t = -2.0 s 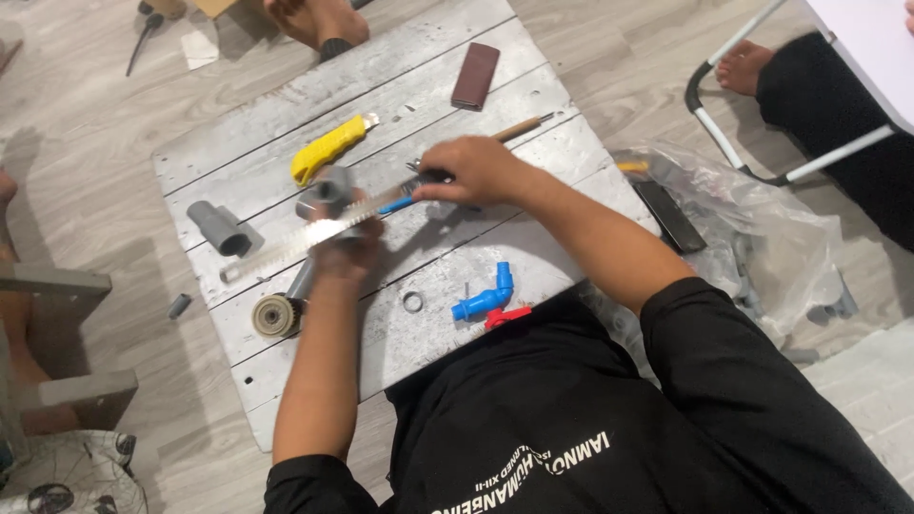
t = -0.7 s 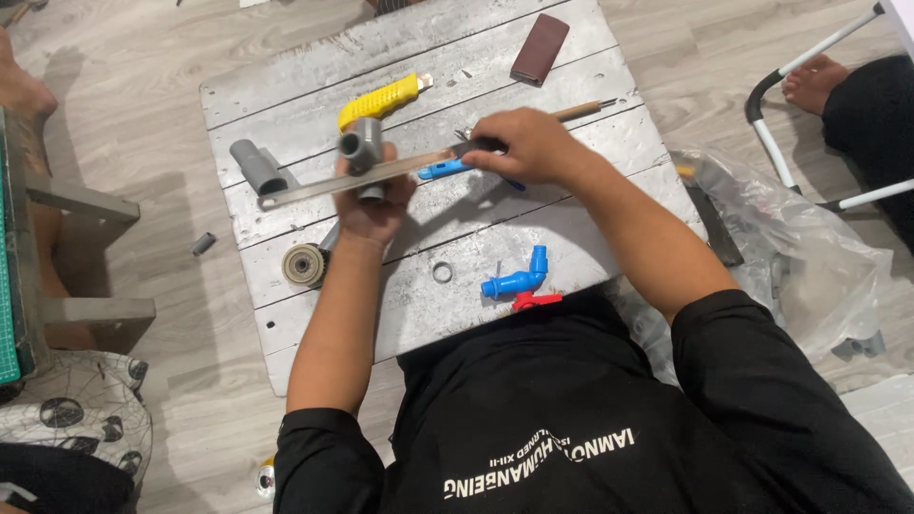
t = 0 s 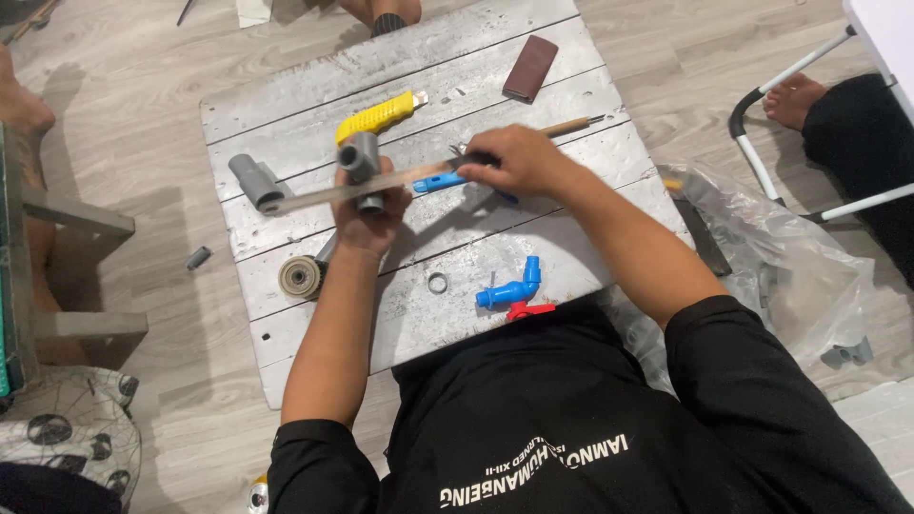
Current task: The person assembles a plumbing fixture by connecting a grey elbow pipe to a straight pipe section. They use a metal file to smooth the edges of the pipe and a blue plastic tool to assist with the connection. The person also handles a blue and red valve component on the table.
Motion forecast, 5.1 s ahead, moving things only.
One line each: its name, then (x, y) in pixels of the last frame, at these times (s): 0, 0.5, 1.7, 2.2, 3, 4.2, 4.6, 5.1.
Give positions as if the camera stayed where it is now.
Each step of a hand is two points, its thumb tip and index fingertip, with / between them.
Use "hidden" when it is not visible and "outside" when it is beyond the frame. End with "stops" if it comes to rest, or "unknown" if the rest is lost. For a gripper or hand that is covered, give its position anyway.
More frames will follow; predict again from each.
grey PVC tee fitting: (363, 170) (358, 172) (366, 170) (363, 174) (393, 178) (367, 174) (376, 181) (393, 188)
long metal blade with black handle: (380, 183) (385, 181) (379, 189) (379, 193) (368, 208) (387, 191) (387, 198) (372, 213)
left hand: (342, 150)/(363, 167) (332, 144)/(363, 166) (345, 145)/(360, 155) (337, 147)/(364, 168) (373, 160)/(393, 182) (362, 180)/(357, 139) (364, 173)/(371, 153) (374, 161)/(392, 159)
right hand: (460, 167)/(471, 164) (464, 156)/(477, 158) (461, 172)/(472, 158) (458, 173)/(466, 159) (452, 191)/(458, 181) (469, 184)/(469, 167) (466, 191)/(466, 179) (451, 204)/(458, 197)

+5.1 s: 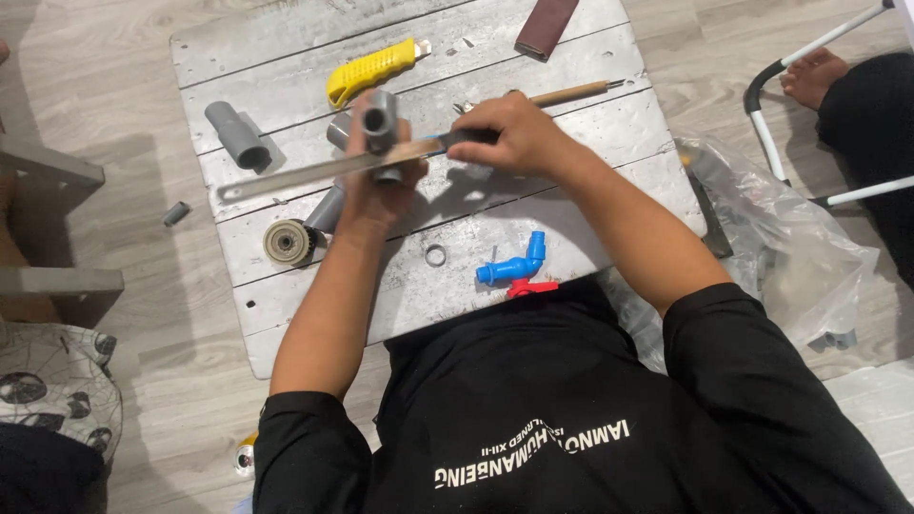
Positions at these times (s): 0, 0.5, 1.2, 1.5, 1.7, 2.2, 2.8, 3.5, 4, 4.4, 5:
grey PVC tee fitting: (381, 134) (385, 132) (356, 124) (355, 123) (354, 122) (352, 121) (373, 125) (380, 127) (395, 133) (386, 130) (384, 128)
long metal blade with black handle: (357, 163) (354, 163) (387, 135) (387, 132) (384, 131) (381, 129) (374, 145) (369, 140) (363, 90) (488, 14) (550, 11)
left hand: (360, 100)/(381, 99) (359, 100)/(382, 87) (330, 99)/(352, 80) (335, 99)/(348, 79) (330, 96)/(347, 78) (331, 100)/(347, 103) (345, 86)/(366, 94) (352, 93)/(369, 92) (366, 101)/(381, 103) (361, 97)/(379, 85) (357, 93)/(379, 85)
right hand: (447, 156)/(455, 148) (447, 155)/(450, 149) (472, 130)/(475, 110) (469, 131)/(473, 112) (470, 127)/(475, 116) (458, 119)/(476, 108) (457, 127)/(470, 115) (464, 114)/(476, 112) (472, 97)/(476, 105) (523, 65)/(500, 103) (571, 11)/(531, 86)

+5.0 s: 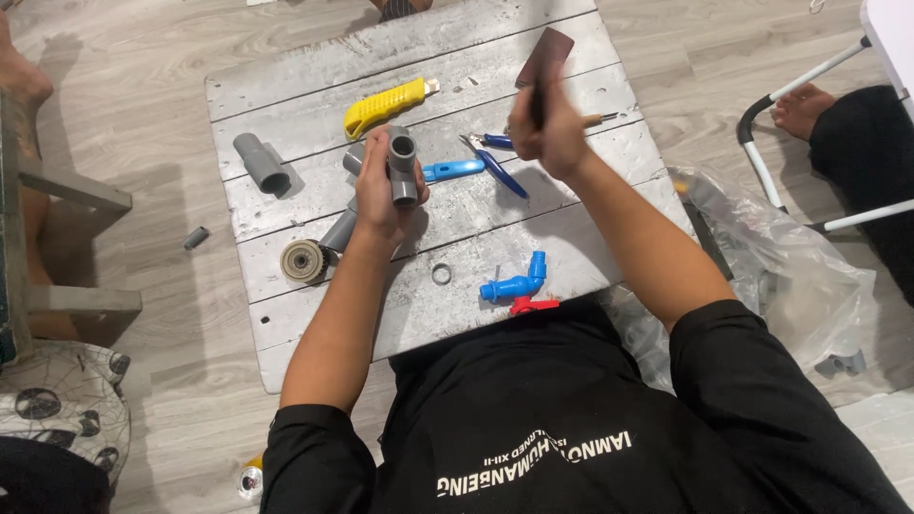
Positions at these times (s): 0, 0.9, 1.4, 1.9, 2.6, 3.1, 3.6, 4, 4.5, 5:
grey PVC tee fitting: (401, 164) (419, 162) (454, 161) stops
long metal blade with black handle: (544, 64) (549, 30) (498, 37) (390, 112) (376, 122) (374, 127) stops
left hand: (379, 135)/(398, 128) (401, 142)/(398, 116) (460, 167)/(446, 134) (469, 180)/(449, 149) (469, 177)/(464, 135) (464, 175)/(459, 135) (464, 182)/(463, 139) (471, 179)/(469, 138) stops
right hand: (563, 64)/(531, 126) (556, 53)/(525, 73) (523, 82)/(496, 100) (473, 142)/(469, 138) (470, 143)/(466, 142) (469, 146)/(462, 141) (474, 156)/(466, 147) (471, 149)/(467, 149) stops

